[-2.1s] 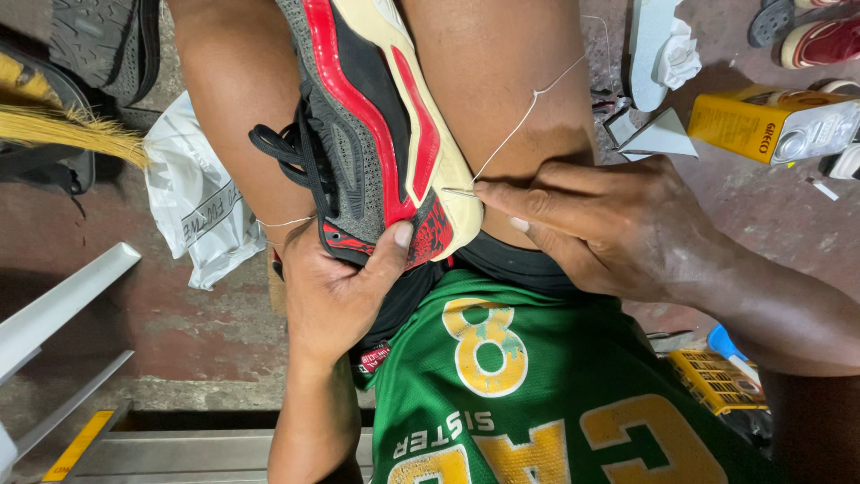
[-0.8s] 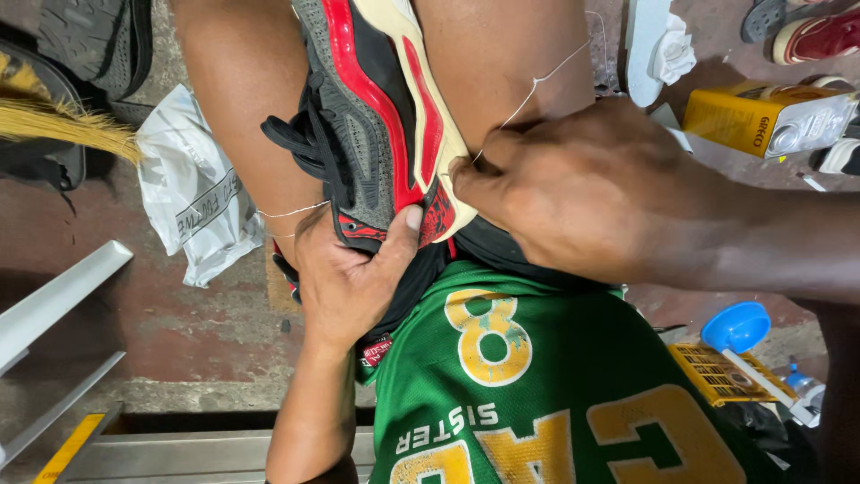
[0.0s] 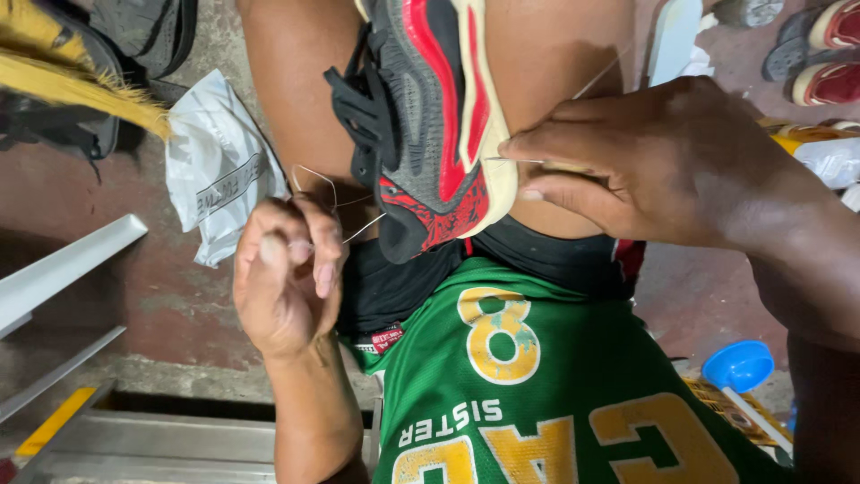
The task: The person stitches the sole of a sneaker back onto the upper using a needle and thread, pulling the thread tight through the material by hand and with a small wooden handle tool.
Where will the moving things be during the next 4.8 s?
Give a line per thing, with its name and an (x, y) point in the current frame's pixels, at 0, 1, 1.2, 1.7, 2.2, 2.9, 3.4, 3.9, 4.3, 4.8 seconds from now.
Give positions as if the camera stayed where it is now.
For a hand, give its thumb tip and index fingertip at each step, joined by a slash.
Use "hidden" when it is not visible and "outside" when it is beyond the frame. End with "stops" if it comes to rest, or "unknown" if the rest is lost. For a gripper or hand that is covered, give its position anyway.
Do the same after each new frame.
grey, red and black sneaker: (430, 121) (414, 115) (414, 115) (414, 115) (422, 114) (420, 120) (411, 126) stops
wooden-handled stitching awl: (564, 167) (578, 156) (578, 156) (578, 156) (553, 161) (517, 168) (502, 166) (490, 163) (513, 151) (542, 136)
white thread: (360, 230) (330, 235) (329, 232) (315, 216) (381, 196) (490, 163) (486, 164) (477, 166) (494, 169) (517, 173)
left hand: (264, 243)/(299, 255) (281, 253)/(283, 258) (257, 256)/(276, 258) (237, 217)/(242, 214) (386, 206)/(376, 201) (409, 197)/(424, 166) (422, 195)/(430, 178) (411, 198)/(401, 181) (419, 195)/(410, 172) (398, 193)/(398, 178)
right hand: (535, 194)/(521, 149) (705, 80)/(696, 104) (705, 74)/(700, 92) (665, 81)/(668, 57) (543, 185)/(542, 168) (527, 182)/(527, 162) (521, 180)/(515, 160) (514, 175)/(512, 159) (505, 187)/(494, 165) (524, 156)/(601, 134)

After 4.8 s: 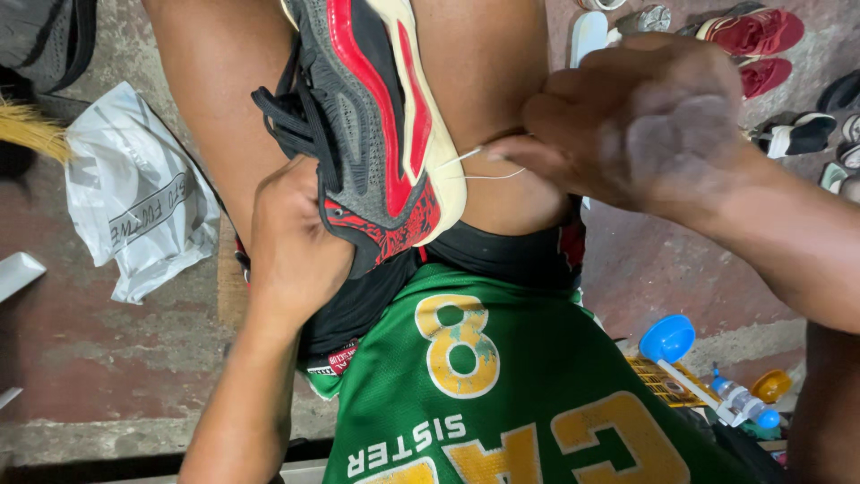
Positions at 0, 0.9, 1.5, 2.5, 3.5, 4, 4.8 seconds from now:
grey, red and black sneaker: (376, 128) (379, 94) (391, 97) (389, 94) (381, 122) (376, 121) (397, 121)
wooden-handled stitching awl: (508, 138) (515, 174) (571, 221) (709, 49) (508, 199) (477, 188) (519, 170)
white thread: (484, 175) (485, 174) (491, 215) (522, 123) (530, 103) (276, 222) (492, 157)
left hand: (365, 193)/(365, 177) (447, 184)/(456, 149) (434, 199)/(434, 171) (489, 223)/(471, 96) (353, 221)/(358, 198) (217, 207)/(211, 261) (371, 200)/(340, 217)
right hand: (494, 156)/(567, 137) (503, 207)/(555, 170) (510, 237)/(526, 217) (664, 111)/(658, 83) (450, 258)/(466, 141) (407, 231)/(432, 139) (502, 214)/(512, 122)

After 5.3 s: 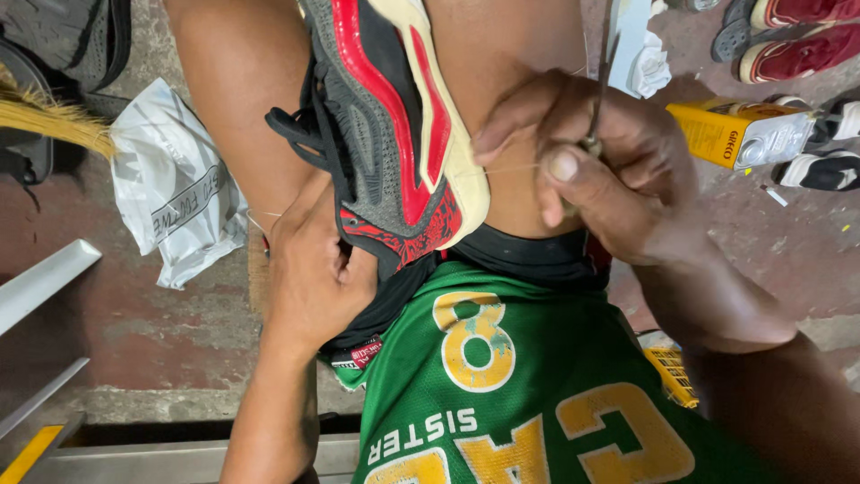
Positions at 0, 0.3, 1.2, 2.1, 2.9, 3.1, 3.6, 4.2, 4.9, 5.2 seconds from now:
grey, red and black sneaker: (392, 124) (370, 122) (328, 99) (375, 118) (377, 116) (369, 113) (364, 100) (359, 102) (369, 112) (369, 110)
wooden-handled stitching awl: (589, 148) (477, 133) (546, 105) (499, 199) (486, 188) (455, 170) (439, 160) (444, 159) (450, 158) (465, 158)
white thread: (511, 168) (532, 72) (467, 104) (525, 107) (525, 107) (525, 107) (525, 107) (525, 107) (364, 192) (275, 239)
left hand: (368, 223)/(371, 176) (378, 208)/(372, 196) (316, 254)/(328, 161) (380, 214)/(380, 190) (386, 210)/(383, 185) (393, 212)/(384, 188) (391, 197)/(386, 186) (387, 199)/(380, 184) (349, 218)/(334, 201) (250, 241)/(272, 244)
right hand: (543, 160)/(552, 181) (431, 142)/(452, 158) (555, 48)/(522, 45) (511, 216)/(477, 171) (517, 212)/(473, 174) (517, 208)/(468, 170) (510, 200)/(461, 153) (471, 185)/(436, 157) (459, 181)/(457, 155) (462, 183)/(463, 156)

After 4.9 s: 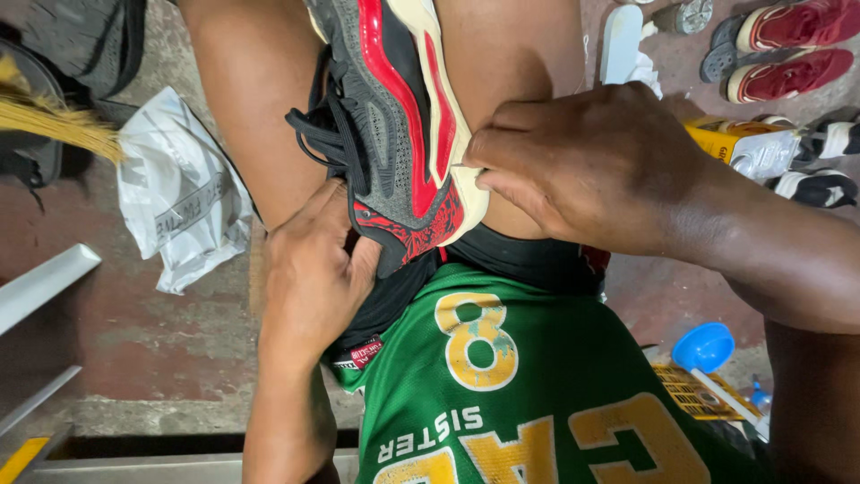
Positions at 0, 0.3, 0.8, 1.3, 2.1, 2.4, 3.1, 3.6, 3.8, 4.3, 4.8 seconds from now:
grey, red and black sneaker: (400, 124) (406, 121) (398, 125) (401, 124) (391, 134) (393, 134) (407, 121) (424, 128) (424, 128) (396, 116) (400, 119)
wooden-handled stitching awl: (477, 168) (492, 168) (468, 169) (486, 163) (515, 154) (555, 158) (561, 180) (528, 208) (565, 202) (532, 223) hidden
white thread: (402, 196) (321, 237) (278, 212) (570, 103) (493, 146) (509, 143) (527, 152) (472, 192) (493, 197) (511, 215) (536, 112)
left hand: (375, 223)/(361, 207) (285, 242)/(304, 245) (391, 199)/(394, 178) (398, 211)/(397, 197) (385, 203)/(389, 178) (319, 208)/(304, 185) (478, 197)/(477, 169) (421, 197)/(420, 200) (406, 216)/(399, 184) (499, 236)/(458, 110) (497, 239)/(435, 108)
right hand: (485, 190)/(484, 166) (488, 191)/(489, 166) (489, 190)/(484, 168) (504, 208)/(502, 176) (489, 177)/(560, 125) (533, 175)/(570, 133) (517, 203)/(548, 161) (508, 208)/(511, 164) (526, 217)/(536, 200) (487, 237)/(483, 203) (622, 166)/(613, 136)

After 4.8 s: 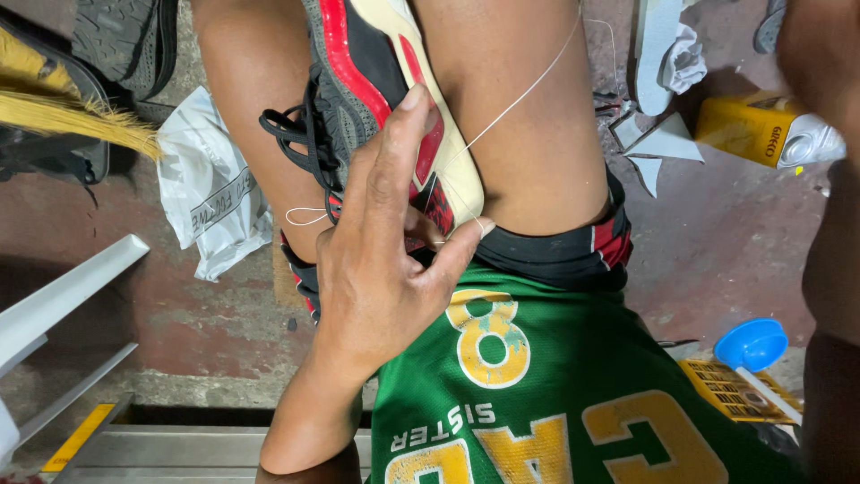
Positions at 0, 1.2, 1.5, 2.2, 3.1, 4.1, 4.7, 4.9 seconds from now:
grey, red and black sneaker: (376, 108) (377, 117) (377, 122) (396, 135) (396, 141) (389, 137) (381, 127) (381, 119)
wooden-handled stitching awl: hidden (492, 181) (487, 182) (499, 160) (600, 154) (513, 145) (543, 137) (595, 131)
white thread: (524, 97) (315, 218) (304, 215) (481, 147) (511, 173) (543, 65) (503, 102) (493, 135)
left hand: (482, 230)/(403, 96) (288, 219)/(266, 271) (255, 215)/(250, 225) (351, 203)/(330, 228) (367, 210)/(360, 206) (391, 219)/(383, 202) (350, 251)/(366, 192) (406, 234)/(380, 187)
right hand: (622, 153)/(612, 121) (423, 220)/(433, 115) (423, 226)/(432, 112) (483, 234)/(476, 116) (545, 166)/(555, 168) (467, 160)/(484, 170) (538, 93)/(516, 124) (605, 80)/(554, 97)

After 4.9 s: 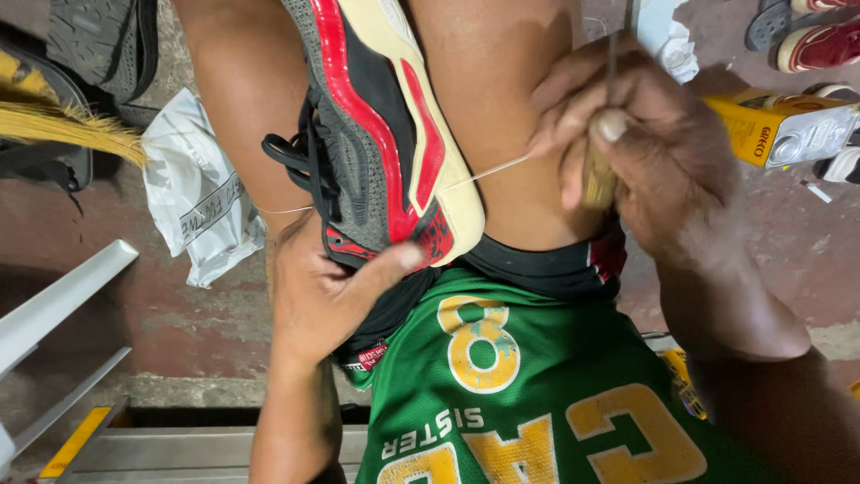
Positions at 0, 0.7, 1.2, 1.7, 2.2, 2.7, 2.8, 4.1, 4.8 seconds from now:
grey, red and black sneaker: (384, 141) (387, 152) (384, 155) stops
wooden-handled stitching awl: (601, 161) (509, 225) (508, 225) (561, 208) (497, 222) stops
white thread: (497, 168) (545, 142) stops
left hand: (412, 257)/(385, 209) (407, 220)/(403, 208) (407, 230)/(402, 213) (404, 232)/(395, 204) stops
right hand: (610, 112)/(559, 126) (500, 237)/(468, 191) (498, 232)/(440, 188) (527, 216)/(502, 179) (522, 237)/(474, 206) (523, 234)/(472, 201) (521, 233)/(470, 201) (524, 229)/(469, 195) (522, 230)/(471, 194)

